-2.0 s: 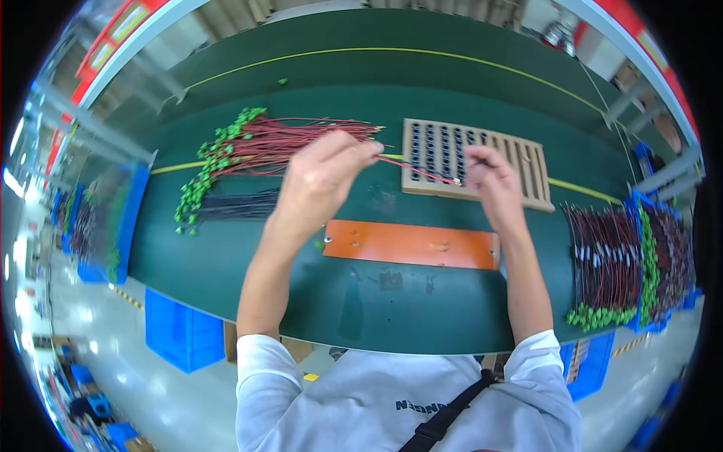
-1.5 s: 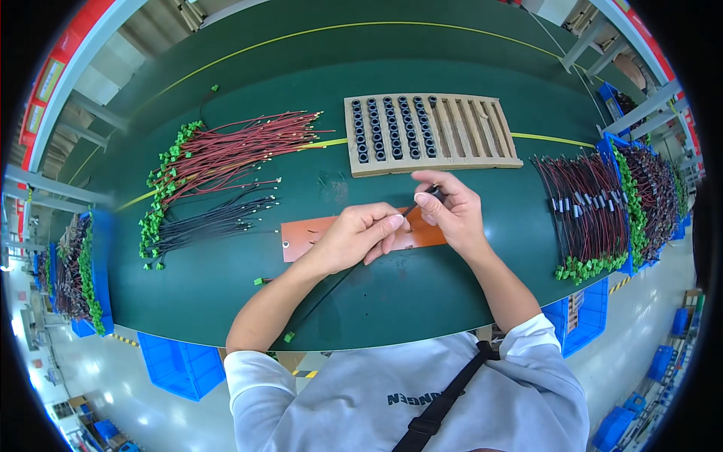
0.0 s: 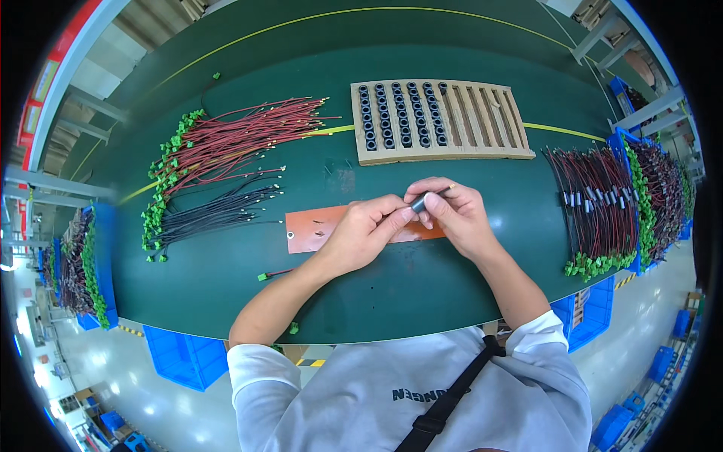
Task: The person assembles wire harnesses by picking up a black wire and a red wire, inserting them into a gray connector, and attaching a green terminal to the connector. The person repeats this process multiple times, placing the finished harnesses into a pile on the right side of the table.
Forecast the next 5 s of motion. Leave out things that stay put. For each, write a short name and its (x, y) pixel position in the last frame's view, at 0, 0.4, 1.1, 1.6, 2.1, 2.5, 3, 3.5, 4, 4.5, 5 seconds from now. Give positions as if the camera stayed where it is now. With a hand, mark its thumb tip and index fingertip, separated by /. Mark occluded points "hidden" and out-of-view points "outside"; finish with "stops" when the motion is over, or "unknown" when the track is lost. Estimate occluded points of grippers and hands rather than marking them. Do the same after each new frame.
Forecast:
red and black wire pair with green terminals: (359, 240) (398, 217) (401, 195) (392, 204) (398, 204) (391, 201) (391, 202) (383, 208) (399, 208) stops
dark gray cylindrical ferrite sleeve: (419, 203) (436, 185) (370, 205) (378, 208) (378, 209) (375, 207) (373, 209) (366, 216) (374, 216) (373, 216) (367, 216)
left hand: (408, 210)/(414, 217) (385, 225)/(392, 232) (295, 241)/(297, 219) (300, 227)/(303, 214) (303, 226)/(308, 215) (306, 227)/(309, 216) (307, 227)/(311, 215) (297, 223)/(303, 212) (306, 226)/(310, 216) (312, 254)/(310, 237) (298, 239)/(297, 228)
right hand: (428, 197)/(415, 187) (441, 175)/(418, 173) (382, 188)/(360, 199) (389, 196)/(368, 200) (388, 199)/(369, 202) (390, 190)/(366, 201) (383, 194)/(361, 204) (379, 198)/(353, 209) (384, 202)/(365, 209) (382, 201)/(365, 209) (374, 215)/(367, 207)

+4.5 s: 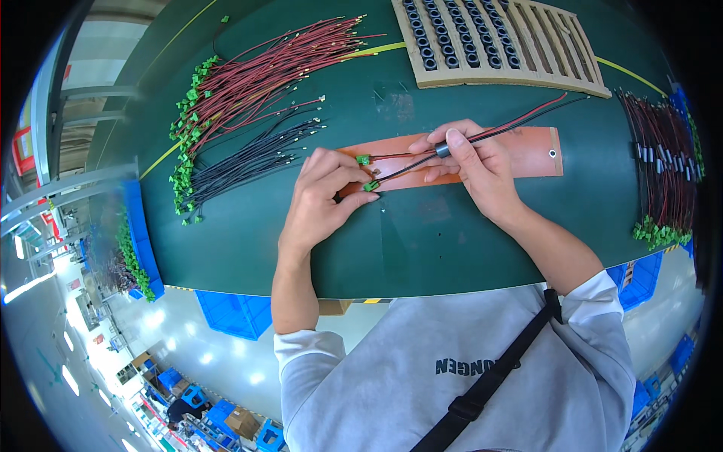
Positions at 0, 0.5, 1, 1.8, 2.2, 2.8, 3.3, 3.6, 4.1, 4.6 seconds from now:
red and black wire pair with green terminals: (470, 139) (472, 146) (466, 145) (435, 135) (421, 139) (402, 149) (404, 116) (407, 110) (398, 118) (392, 119)
dark gray cylindrical ferrite sleeve: (443, 149) (437, 151) (439, 151) (426, 152) (422, 157) (426, 160) (421, 163) (423, 162) (422, 157) (416, 157)
left hand: (369, 195)/(365, 176) (350, 179)/(348, 166) (357, 177)/(355, 164) (371, 176)/(363, 148) (383, 178)/(389, 160) (291, 121)/(295, 94) (363, 174)/(360, 167) (388, 169)/(383, 162) (403, 186)/(399, 185) (420, 175)/(411, 153)
right hand: (454, 132)/(431, 140) (445, 150)/(435, 139) (446, 151)/(435, 141) (420, 159)/(413, 154) (411, 163)/(408, 159) (414, 164)/(412, 164) (413, 142)/(414, 148) (416, 137)/(419, 146) (418, 133)/(417, 139) (428, 144)/(422, 150)

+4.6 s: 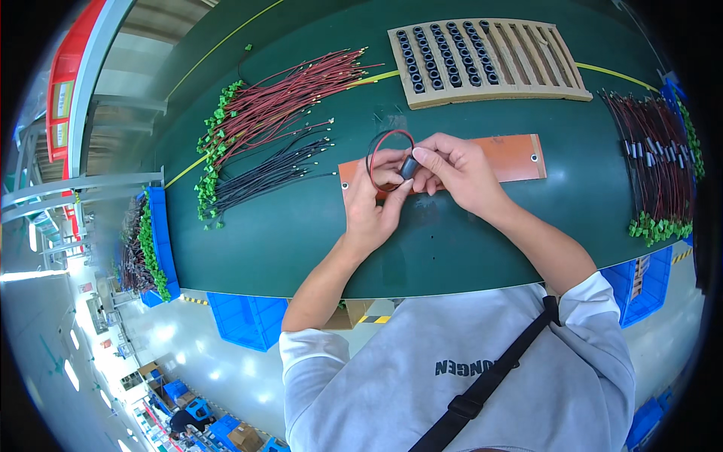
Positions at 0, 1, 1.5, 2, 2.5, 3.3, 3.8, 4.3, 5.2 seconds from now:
red and black wire pair with green terminals: (386, 136) (448, 161) (445, 164) (444, 164) (446, 168) (445, 166) (449, 167) (448, 167) (459, 166)
dark gray cylindrical ferrite sleeve: (408, 167) (427, 165) (429, 167) (428, 167) (433, 170) (432, 168) (428, 167) (434, 168) (463, 165)
left hand: (413, 184)/(403, 164) (452, 160)/(456, 161) (455, 161)/(457, 165) (455, 162)/(457, 165) (439, 136)/(447, 144) (416, 172)/(416, 164) (420, 175)/(440, 161) (432, 178)/(432, 177) (461, 169)/(457, 154)
right hand: (416, 156)/(413, 161) (484, 148)/(480, 147) (481, 148)/(483, 157) (481, 146)/(483, 158) (490, 157)/(504, 162) (491, 157)/(503, 161) (490, 157)/(502, 161) (494, 157)/(504, 161) (511, 156)/(520, 157)

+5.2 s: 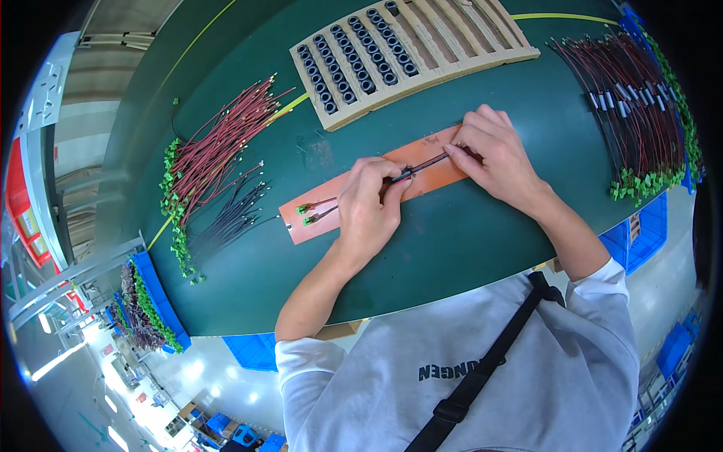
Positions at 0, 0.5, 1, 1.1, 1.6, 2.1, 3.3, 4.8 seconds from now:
red and black wire pair with green terminals: (395, 177) (391, 177) (410, 158) (425, 151) (417, 147) (421, 143) (408, 169) (400, 171)
left hand: (400, 178)/(390, 167) (407, 176)/(399, 150) (444, 155)/(442, 153) (443, 156)/(442, 154) (451, 147)/(448, 149) (450, 145)/(450, 146) (404, 180)/(402, 159) (399, 183)/(402, 165)
right hand: (453, 150)/(463, 149) (463, 143)/(480, 150) (462, 146)/(474, 152) (459, 147)/(470, 152) (484, 109)/(491, 123) (452, 142)/(473, 144) (456, 127)/(464, 128) (444, 118)/(424, 138)

